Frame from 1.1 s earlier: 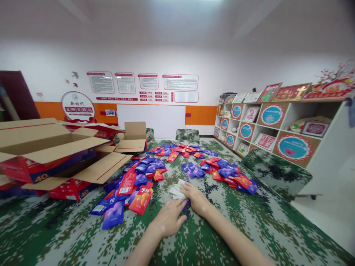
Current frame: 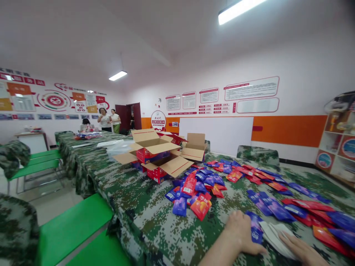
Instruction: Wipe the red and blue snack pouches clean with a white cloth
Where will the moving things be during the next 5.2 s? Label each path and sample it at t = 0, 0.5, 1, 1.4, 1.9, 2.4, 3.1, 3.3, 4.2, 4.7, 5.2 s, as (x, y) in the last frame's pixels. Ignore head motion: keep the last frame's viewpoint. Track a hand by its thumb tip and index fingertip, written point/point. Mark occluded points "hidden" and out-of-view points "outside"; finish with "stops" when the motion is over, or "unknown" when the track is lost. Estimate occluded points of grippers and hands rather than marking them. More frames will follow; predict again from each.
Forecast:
white cloth: hidden (275, 236) (277, 236) (276, 232) (238, 219) (240, 201) (237, 209) (243, 204) (278, 242) (280, 242) (302, 253)
blue snack pouch: (255, 227) (246, 209) (245, 216) (245, 219) (245, 214) (241, 219) (244, 226) (243, 221) (247, 218) (284, 195) (333, 211)
left hand: (267, 255)/(250, 221) (246, 224)/(253, 217) (244, 227)/(249, 224) (244, 233)/(244, 214) (242, 242)/(245, 244) (241, 243)/(248, 233) (241, 244)/(248, 234) (241, 244)/(248, 233) (248, 226)/(247, 215) (287, 203)/(286, 196) (332, 217)/(338, 212)

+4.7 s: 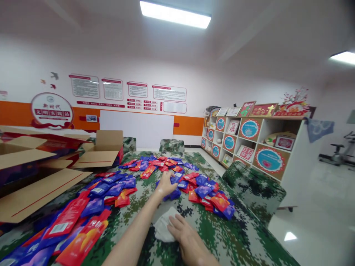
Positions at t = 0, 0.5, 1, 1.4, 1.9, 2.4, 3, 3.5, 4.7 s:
white cloth: (165, 225) (181, 219) (184, 218) (184, 218) (183, 218) (180, 216) (129, 231) (135, 213) (141, 197)
blue snack pouch: (175, 178) (197, 176) (192, 178) (192, 178) (192, 178) (192, 178) hidden hidden hidden
blue snack pouch: (174, 194) (174, 194) (174, 194) (175, 194) (169, 192) (149, 214) (146, 211) (144, 224) (142, 224)
left hand: (175, 184)/(175, 178) (196, 181)/(198, 176) (177, 175)/(179, 168) (175, 205)/(179, 186) (160, 196)/(171, 189) (139, 237)/(154, 223) (135, 263)/(146, 237) (134, 262)/(145, 234) (133, 263)/(142, 234)
right hand: (180, 243)/(167, 226) (185, 228)/(179, 221) (196, 231)/(185, 216) (197, 232)/(184, 218) (197, 232)/(184, 218) (194, 230)/(182, 215) (147, 234)/(135, 221) (144, 219)/(137, 210) (151, 202)/(143, 195)

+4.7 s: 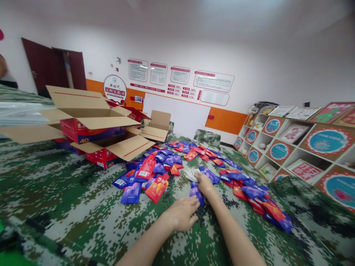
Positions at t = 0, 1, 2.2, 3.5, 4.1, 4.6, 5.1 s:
white cloth: (191, 174) (224, 199) (224, 200) (192, 195) (192, 176) (192, 192) (203, 195)
blue snack pouch: (196, 195) (203, 191) (201, 194) (199, 188) (197, 193) (200, 188) (197, 194)
left hand: (198, 219)/(203, 203) (210, 207)/(203, 188) (199, 202)/(204, 191) (196, 217)/(199, 212) (195, 217)/(200, 203) (196, 217)/(201, 208) (194, 216)/(201, 203)
right hand: (201, 181)/(193, 174) (239, 216)/(225, 199) (238, 216)/(225, 201) (203, 213)/(194, 195) (199, 182)/(194, 176) (201, 202)/(192, 190) unknown

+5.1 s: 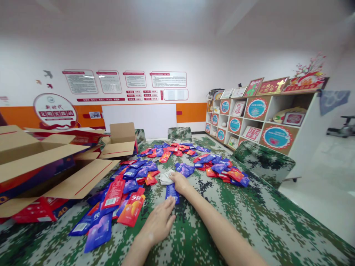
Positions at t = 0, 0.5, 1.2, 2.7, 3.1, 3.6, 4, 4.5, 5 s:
white cloth: (178, 192) (189, 189) (192, 191) (198, 189) (199, 188) (198, 190) (193, 183) (171, 201) hidden
blue snack pouch: (172, 194) (175, 191) (170, 183) (123, 192) stops
blue snack pouch: (181, 169) (181, 169) (181, 169) (182, 166) (182, 177) (179, 196) (179, 198) (179, 192) (178, 199)
left hand: (173, 216)/(177, 201) (179, 205)/(177, 195) (163, 198)/(172, 183) (195, 176)/(190, 163) (188, 182)/(185, 169) (182, 213)/(188, 198) (180, 229)/(184, 205) (180, 231)/(183, 212) (180, 230)/(182, 207)

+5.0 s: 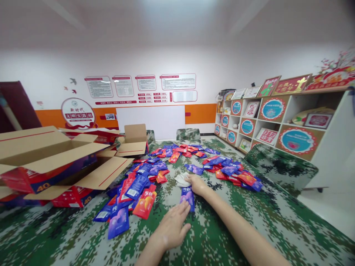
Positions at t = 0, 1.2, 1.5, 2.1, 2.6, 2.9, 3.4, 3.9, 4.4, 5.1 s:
white cloth: hidden (184, 181) (208, 188) (212, 190) (205, 184) (183, 198) (185, 180) (183, 200) (185, 181) (211, 190)
blue snack pouch: (187, 198) (187, 199) (191, 197) (191, 194) (191, 196) (191, 190) (188, 198) (189, 191) (188, 197) (194, 193)
left hand: (190, 227)/(192, 206) (190, 228)/(192, 206) (196, 215)/(191, 197) (184, 196)/(189, 189) (191, 219)/(195, 202) (192, 223)/(194, 211) (191, 222)/(193, 204) (191, 223)/(193, 211) (190, 222)/(193, 204) (190, 202)/(191, 193)

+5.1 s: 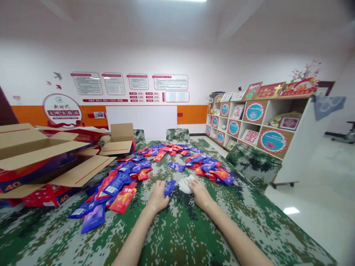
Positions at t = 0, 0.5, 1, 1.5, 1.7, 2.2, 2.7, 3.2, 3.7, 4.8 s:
white cloth: (186, 185) (194, 183) (195, 183) (196, 184) (197, 184) (196, 187) (180, 179) (163, 193) (164, 194) (165, 191)
blue snack pouch: (169, 187) (184, 157) (205, 149) (204, 154) hidden hidden hidden hidden hidden hidden
blue snack pouch: (177, 167) (177, 167) (177, 167) (177, 167) (181, 167) (176, 188) (172, 190) (166, 184) (168, 184) (171, 185)
left hand: (165, 196)/(167, 188) (183, 162)/(183, 158) (205, 153)/(205, 151) (199, 151)/(200, 150) (185, 162)/(185, 158) (174, 191)/(182, 185) (171, 216)/(175, 198) (170, 219)/(174, 201) (170, 216)/(173, 201) (172, 215)/(174, 203)
right hand: (197, 194)/(187, 183) (206, 193)/(196, 182) unknown

